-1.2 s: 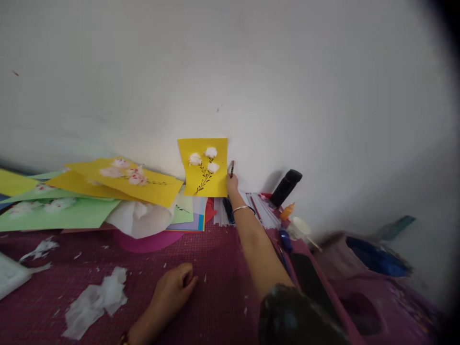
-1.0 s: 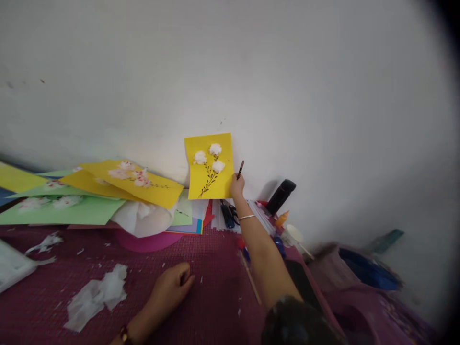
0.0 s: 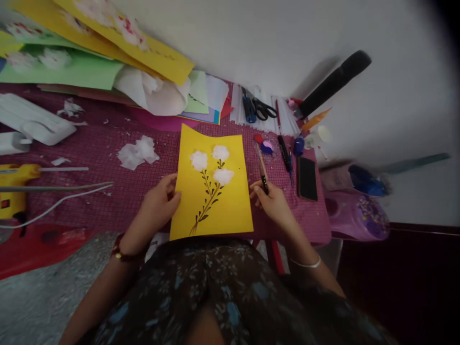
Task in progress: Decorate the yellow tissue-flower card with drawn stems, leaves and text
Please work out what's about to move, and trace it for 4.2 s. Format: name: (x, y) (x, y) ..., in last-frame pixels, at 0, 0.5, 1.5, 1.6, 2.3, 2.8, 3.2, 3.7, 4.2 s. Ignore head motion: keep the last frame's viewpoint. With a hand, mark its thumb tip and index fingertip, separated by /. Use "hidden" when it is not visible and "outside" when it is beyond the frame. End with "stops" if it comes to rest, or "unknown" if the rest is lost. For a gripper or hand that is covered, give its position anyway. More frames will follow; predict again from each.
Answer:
black dual-tip brush pen: (264, 183) (234, 185) (204, 176) (206, 176) (203, 176) (242, 156) (232, 161) (237, 169) (232, 162)
gray pen cap: hidden hidden hidden hidden hidden hidden hidden (258, 190) (259, 170)
right hand: (255, 185)/(253, 187) (236, 194)/(230, 178) (213, 187)/(200, 173) (214, 184)/(202, 171) (211, 187)/(199, 170) (242, 164)/(237, 145) (239, 171)/(233, 166) (242, 175)/(243, 175) (263, 157)/(241, 162)

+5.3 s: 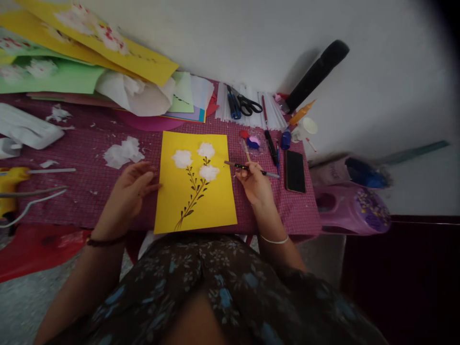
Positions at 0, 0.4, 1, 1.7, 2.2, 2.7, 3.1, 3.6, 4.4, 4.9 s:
yellow card with three white tissue flowers: (195, 180) (201, 180) (202, 132) (200, 140) stops
black dual-tip brush pen: (250, 170) (250, 169) (263, 140) (231, 156) (230, 166) (228, 175) (228, 157) (237, 162) (292, 148) (268, 153)
gray pen cap: (273, 175) (272, 175) (283, 151) (257, 154) (228, 141) (217, 153) (209, 162) (215, 166) (200, 150) (217, 170)
left hand: (156, 175)/(150, 167) (176, 168)/(173, 169) (178, 114)/(181, 119) (213, 160)/(213, 158) (209, 167)/(211, 164) (212, 168)/(217, 165) (213, 165)/(212, 165) (217, 168)/(207, 172) (205, 152)/(192, 161) (219, 171)/(212, 174)
right hand: (251, 164)/(248, 166) (249, 164)/(247, 166) (260, 133)/(261, 135) (230, 147)/(229, 155) (226, 153)/(223, 171) (221, 160)/(222, 183) (218, 157)/(218, 159) (227, 151)/(226, 161) (266, 138)/(268, 152) (256, 143)/(256, 151)

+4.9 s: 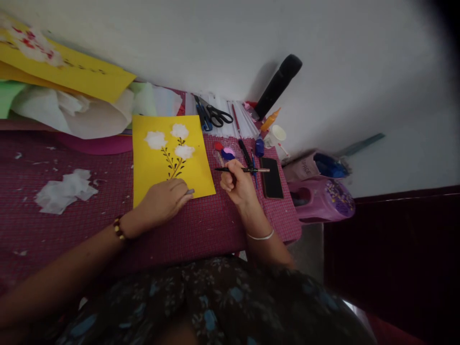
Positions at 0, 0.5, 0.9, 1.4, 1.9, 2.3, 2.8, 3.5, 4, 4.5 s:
black dual-tip brush pen: (241, 170) (237, 166) (216, 166) (218, 169) stops
gray pen cap: (190, 192) (194, 197) (197, 202) (201, 207) stops
left hand: (193, 194)/(187, 196) (198, 213)/(194, 212) (199, 212)/(197, 211) (198, 206)/(199, 207) stops
right hand: (228, 162)/(230, 168) (225, 161)/(225, 164) (201, 165)/(203, 167) (205, 165)/(204, 168) (203, 166)/(201, 169) (203, 167)/(201, 171) stops

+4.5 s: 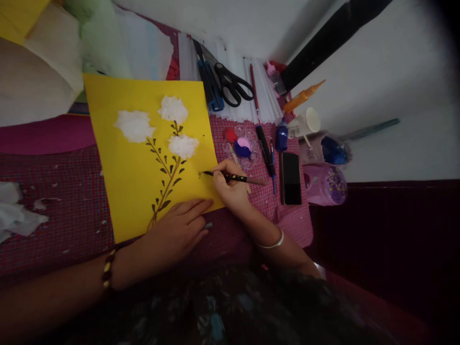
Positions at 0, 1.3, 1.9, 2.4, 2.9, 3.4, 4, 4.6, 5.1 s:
black dual-tip brush pen: (233, 176) (234, 176) (233, 177) (234, 176) (234, 177) (234, 176) (249, 174) (235, 188) (235, 188)
right hand: (215, 172)/(214, 176) (217, 172)/(215, 176) (215, 173)/(214, 177) (216, 173)/(214, 177) (216, 173)/(216, 177) (215, 173)/(214, 178) (233, 163)/(227, 170) (218, 183)/(217, 187) (218, 184)/(217, 187)

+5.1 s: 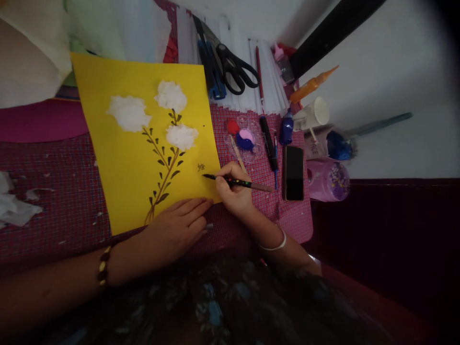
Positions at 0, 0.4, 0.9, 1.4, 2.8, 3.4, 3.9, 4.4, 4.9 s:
black dual-tip brush pen: (236, 182) (237, 182) (235, 184) (240, 182) (238, 181) (239, 179) (239, 196) stops
left hand: (204, 226)/(207, 221) (205, 226)/(207, 220) (205, 225)/(206, 221) (206, 225)/(206, 219) (206, 225)/(206, 219) (206, 224)/(207, 219) (201, 233)/(202, 233) stops
right hand: (217, 178)/(217, 181) (218, 178)/(218, 181) (217, 180)/(218, 184) (221, 177)/(220, 181) (221, 178)/(221, 183) (221, 175)/(221, 179) (223, 192)/(223, 191) stops

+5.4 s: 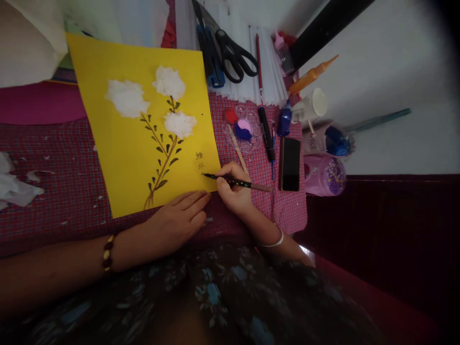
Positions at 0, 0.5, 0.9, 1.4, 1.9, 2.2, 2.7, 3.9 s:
black dual-tip brush pen: (236, 182) (235, 182) (238, 182) (236, 182) (239, 182) (256, 184) (270, 247) (211, 311)
gray pen cap: hidden hidden hidden hidden hidden (209, 211) (204, 248) outside
left hand: (200, 218)/(200, 218) (200, 219)/(200, 218) (199, 218)/(199, 218) (199, 218)/(200, 218) (200, 218)/(199, 217) (209, 218)/(207, 210) (210, 265)/(201, 248) (175, 319)/(194, 299)
right hand: (219, 178)/(218, 178) (218, 180)/(218, 181) (221, 179)/(220, 180) (218, 179)/(219, 180) (222, 177)/(222, 179) (241, 178)/(238, 179) (254, 250)/(246, 243) outside/(206, 300)

